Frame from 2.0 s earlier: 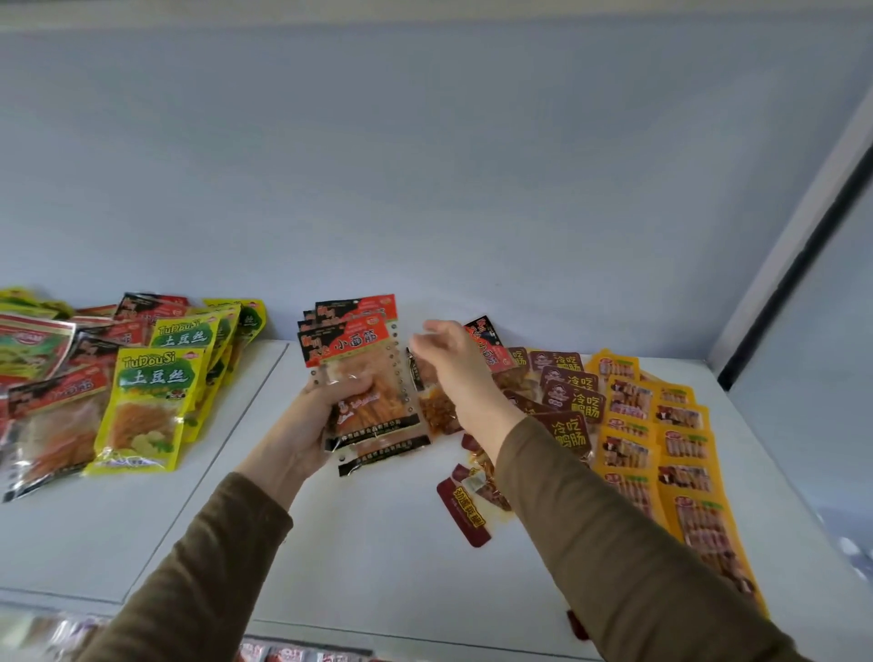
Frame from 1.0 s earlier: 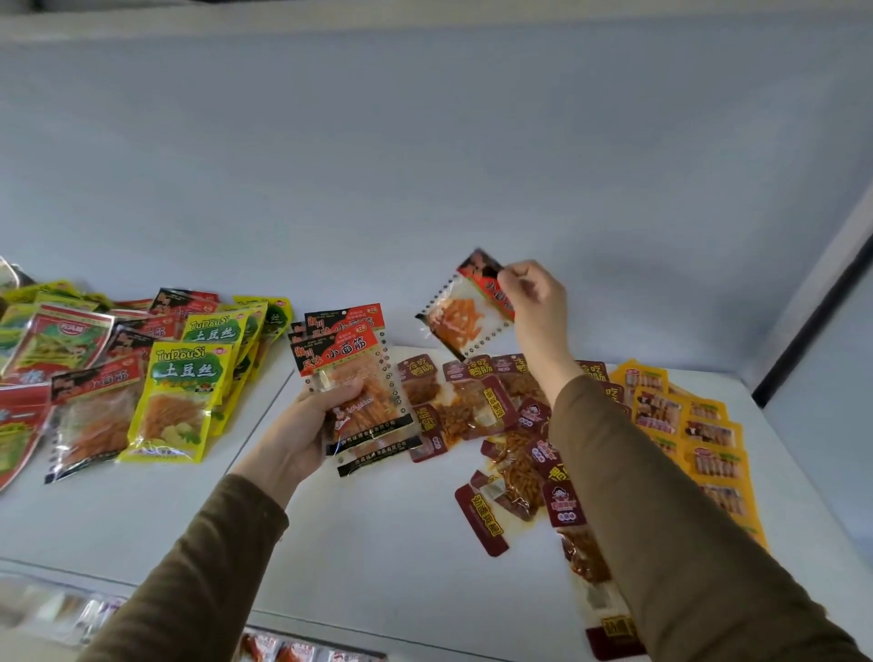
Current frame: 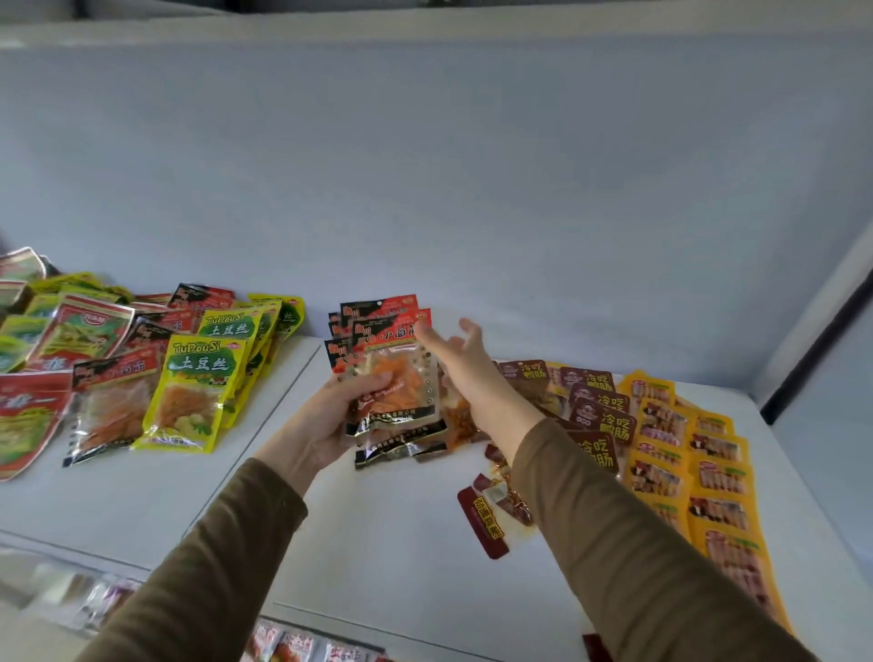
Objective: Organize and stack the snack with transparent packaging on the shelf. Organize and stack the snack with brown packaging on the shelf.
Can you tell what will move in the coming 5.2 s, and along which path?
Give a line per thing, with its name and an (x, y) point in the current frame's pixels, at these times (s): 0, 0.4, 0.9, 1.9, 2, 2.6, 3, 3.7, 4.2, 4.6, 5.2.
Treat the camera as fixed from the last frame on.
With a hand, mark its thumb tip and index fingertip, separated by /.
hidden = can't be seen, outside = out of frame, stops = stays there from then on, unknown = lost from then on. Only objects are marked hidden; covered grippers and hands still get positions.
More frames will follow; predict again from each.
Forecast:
stack of clear snack packets with red-black tops: (386, 382) (338, 359) (301, 365) (291, 366) (286, 368) stops
clear snack packet with red-black top: (396, 371) (328, 371) (266, 368) (279, 371) stops
small bunch of brown snack packets: (461, 416) (461, 416) (461, 416) (461, 416) (461, 416) (461, 416) (461, 416) (427, 412) (422, 403) (419, 387) (434, 402)
brown snack packet: (473, 382) (473, 382) (473, 382) (473, 382) (473, 382) (473, 382) (473, 382) (473, 382) (473, 382) (490, 383) (438, 389)
left hand: (394, 382)/(397, 379) (341, 351)/(342, 351) (280, 386)/(266, 336) (276, 382)/(258, 342) (272, 381)/(257, 337) (331, 394)/(327, 343) (443, 405)/(395, 360) (445, 407)/(415, 337) (433, 390)/(391, 349) (422, 367)/(416, 360) (453, 366)/(435, 365)
right hand: (415, 320)/(455, 316) (337, 348)/(339, 359) (279, 359)/(318, 355) (284, 365)/(317, 345) (282, 366)/(317, 341) (367, 394)/(391, 362) (468, 415)/(498, 369) (448, 411)/(465, 353) (433, 399)/(464, 347) (472, 355)/(476, 343) (427, 357)/(438, 330)

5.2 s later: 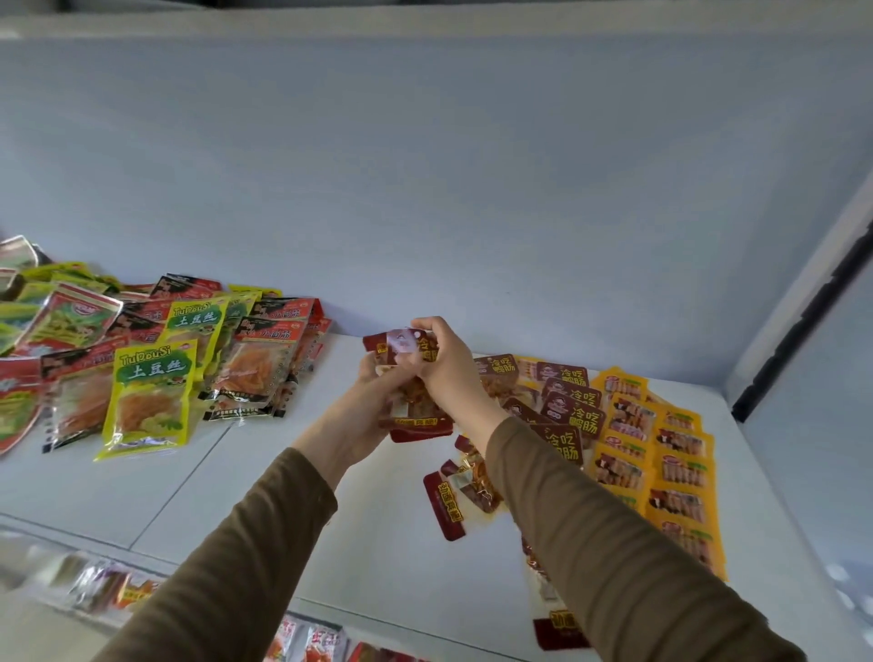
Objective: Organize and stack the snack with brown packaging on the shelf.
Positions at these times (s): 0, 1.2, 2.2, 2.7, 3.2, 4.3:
small bunch of brown snack packets: (409, 393) (396, 407) (377, 406) (402, 408) (382, 417) (389, 423)
brown snack packet: (409, 379) (397, 410) (381, 410) hidden hidden hidden
brown snack packet: (496, 374) (475, 382) (448, 392) (403, 384) (378, 399) (390, 409)
few brown snack packets: (511, 449) (511, 449) (511, 449) (511, 449) (511, 449) (548, 363)
left hand: (422, 357)/(409, 357) (405, 391)/(386, 382) (388, 391)/(366, 386) (413, 367)/(399, 363) (388, 390)/(377, 377) (401, 397)/(387, 388)
right hand: (399, 349)/(412, 323) (472, 380)/(467, 345) (455, 377)/(457, 369) (418, 356)/(427, 358) (505, 473)/(507, 391) (547, 314)/(555, 328)

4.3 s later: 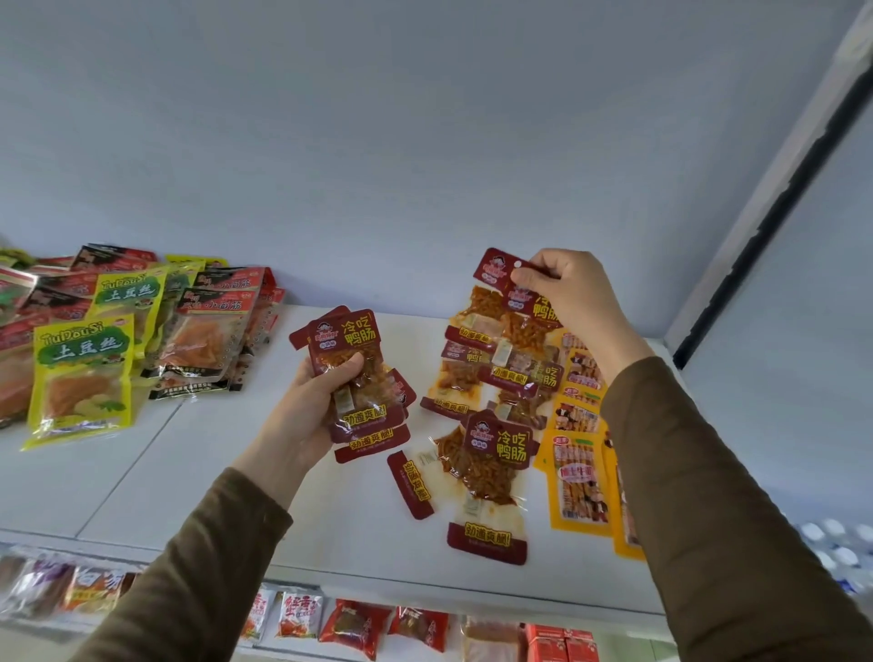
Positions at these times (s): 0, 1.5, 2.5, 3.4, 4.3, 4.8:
small bunch of brown snack packets: (355, 388) (292, 341) stops
few brown snack packets: (511, 317) (301, 334) (282, 351) stops
brown snack packet: (434, 471) (434, 471) (434, 471) (455, 476) (438, 397) (429, 386)
brown snack packet: (491, 485) (491, 485) (491, 485) (494, 458) (478, 381) (469, 367)
pair of brown snack packets: (521, 396) (521, 396) (521, 396) (521, 396) (518, 397) (524, 365)
left hand: (366, 361)/(351, 353) (309, 329)/(260, 289) (381, 360)/(356, 312) (492, 448)/(470, 416) (471, 378)/(449, 353) (450, 360)/(444, 339)
right hand: (509, 271)/(517, 284) (310, 317)/(313, 311) (402, 345)/(415, 306) (458, 483)/(499, 407) (507, 394)/(537, 323) (529, 338)/(535, 305)

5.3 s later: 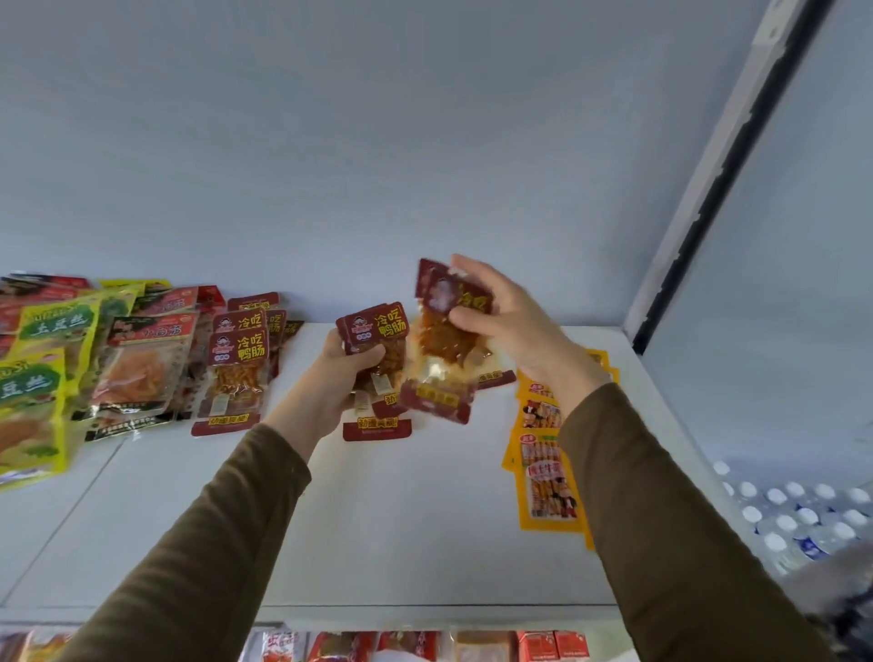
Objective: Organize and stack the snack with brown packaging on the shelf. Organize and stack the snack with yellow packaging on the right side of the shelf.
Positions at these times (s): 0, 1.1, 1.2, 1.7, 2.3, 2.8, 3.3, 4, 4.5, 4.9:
brown snack packet: (374, 385) (375, 388) (371, 387) (363, 379) (311, 371) (308, 382) (300, 384) hidden hidden hidden
pair of brown snack packets: (447, 341) (390, 399) (385, 398) (377, 381) (315, 363) (312, 370) (306, 372) hidden hidden hidden
brown snack packet: (491, 369) (476, 351) (482, 344) (388, 362) (319, 356) (313, 367) (302, 369) stops
bunch of yellow snack packets: (544, 450) (544, 450) (544, 450) (544, 450) (544, 450) (544, 450) (544, 450) (544, 398) (536, 386) (504, 377)
left hand: (381, 349)/(371, 334) (398, 371)/(368, 347) (393, 372)/(363, 349) (368, 350)/(363, 347) (313, 333)/(289, 321) (288, 334)/(285, 323) (438, 378)/(423, 339) (544, 412)/(514, 336) (543, 385)/(534, 364) (512, 370)/(504, 348)
right hand: (450, 315)/(452, 262) (466, 344)/(500, 288) (478, 330)/(505, 286) (377, 349)/(389, 317) (306, 345)/(341, 321) (324, 357)/(330, 333) (441, 381)/(451, 340) (529, 433)/(567, 387) (514, 415)/(555, 369) (502, 392)/(522, 359)

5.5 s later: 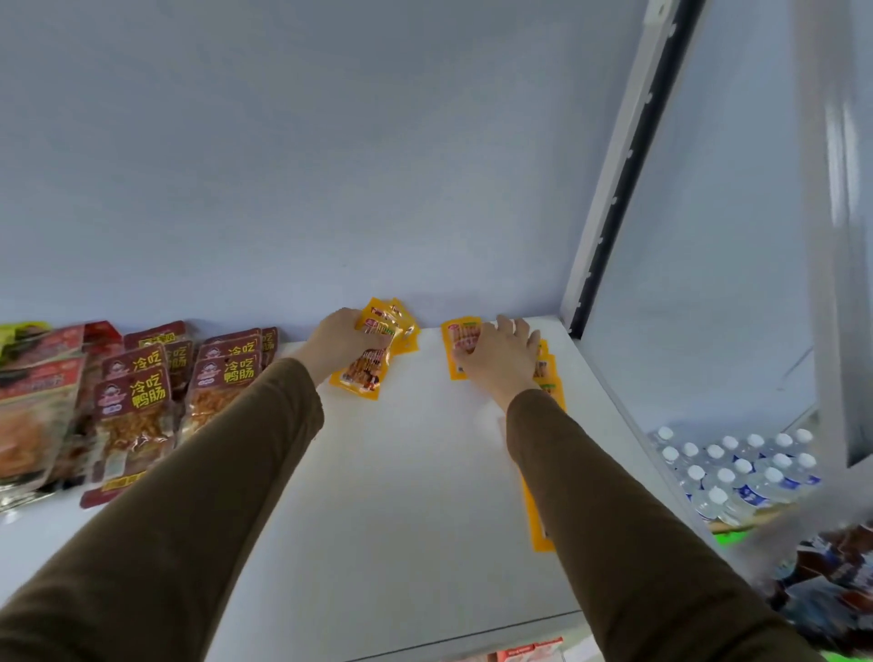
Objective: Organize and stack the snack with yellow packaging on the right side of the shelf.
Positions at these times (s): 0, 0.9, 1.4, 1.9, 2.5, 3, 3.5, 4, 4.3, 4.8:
bunch of yellow snack packets: (371, 349) (345, 379) (335, 372) (294, 373) (293, 390) stops
yellow snack packet: (397, 328) (365, 341) (342, 327) hidden hidden hidden hidden hidden hidden hidden
yellow snack packet: (462, 347) (425, 340) (335, 372) (293, 370) (290, 393) stops
bunch of yellow snack packets: (546, 396) (546, 396) (546, 396) (546, 396) (546, 396) (546, 396) (535, 447) (450, 444) (414, 452) (391, 466)
left hand: (390, 338)/(379, 341) (361, 359)/(352, 355) (340, 347)/(329, 336) (282, 366)/(274, 346) (304, 363)/(288, 332) (487, 362)/(463, 326) (506, 385)/(497, 336) (438, 375)/(437, 383) (423, 387)/(443, 389) (448, 411)/(451, 391)
right hand: (459, 346)/(487, 328) (441, 352)/(433, 307) (354, 331)/(345, 343) (300, 366)/(317, 334) (347, 374)/(348, 340) (512, 470)/(561, 402) (518, 444)/(568, 373) (484, 404)/(527, 366) (443, 403)/(481, 374) (456, 408)/(450, 378)

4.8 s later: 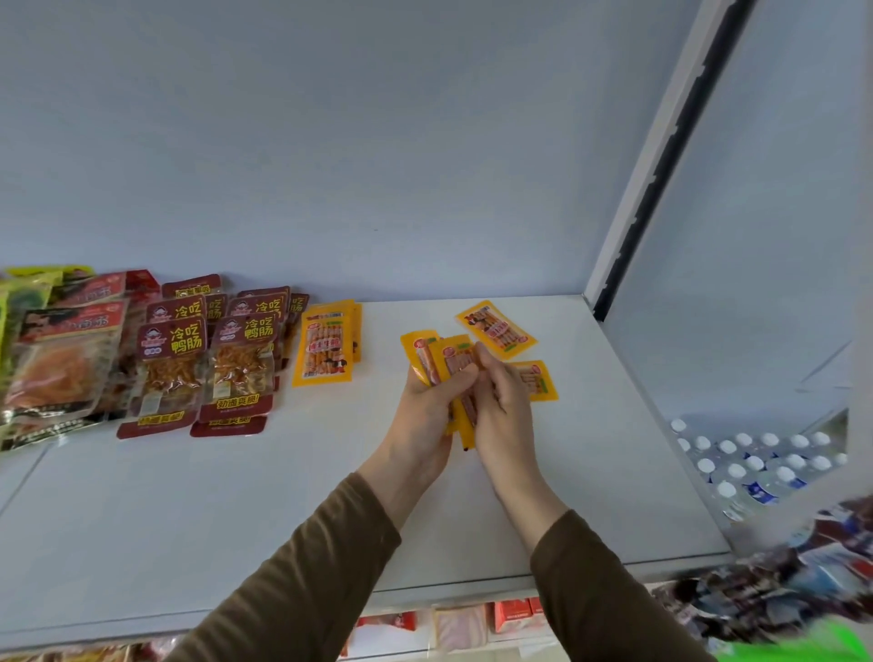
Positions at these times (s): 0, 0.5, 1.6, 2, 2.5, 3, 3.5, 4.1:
bunch of yellow snack packets: (445, 382) (406, 405) (416, 357) (412, 337) (415, 324) (410, 352) (419, 363) (454, 365)
yellow snack packet: (495, 329) (495, 329) (481, 327) (449, 310) (415, 321) hidden hidden hidden
yellow snack packet: (531, 381) (531, 381) (494, 340) (452, 330) (419, 338) hidden hidden hidden
left hand: (472, 374)/(475, 357) (420, 376)/(425, 361) (420, 356)/(414, 341) (403, 326)/(399, 322) (407, 313)/(394, 308) (409, 336)/(373, 312) (414, 337)/(381, 313) (423, 333)/(399, 300)
right hand: (479, 373)/(474, 345) (506, 356)/(496, 326) (494, 338)/(512, 323) (446, 326)/(451, 306) (423, 317)/(438, 296) (412, 343)/(408, 316) (422, 346)/(412, 321) (450, 339)/(450, 310)

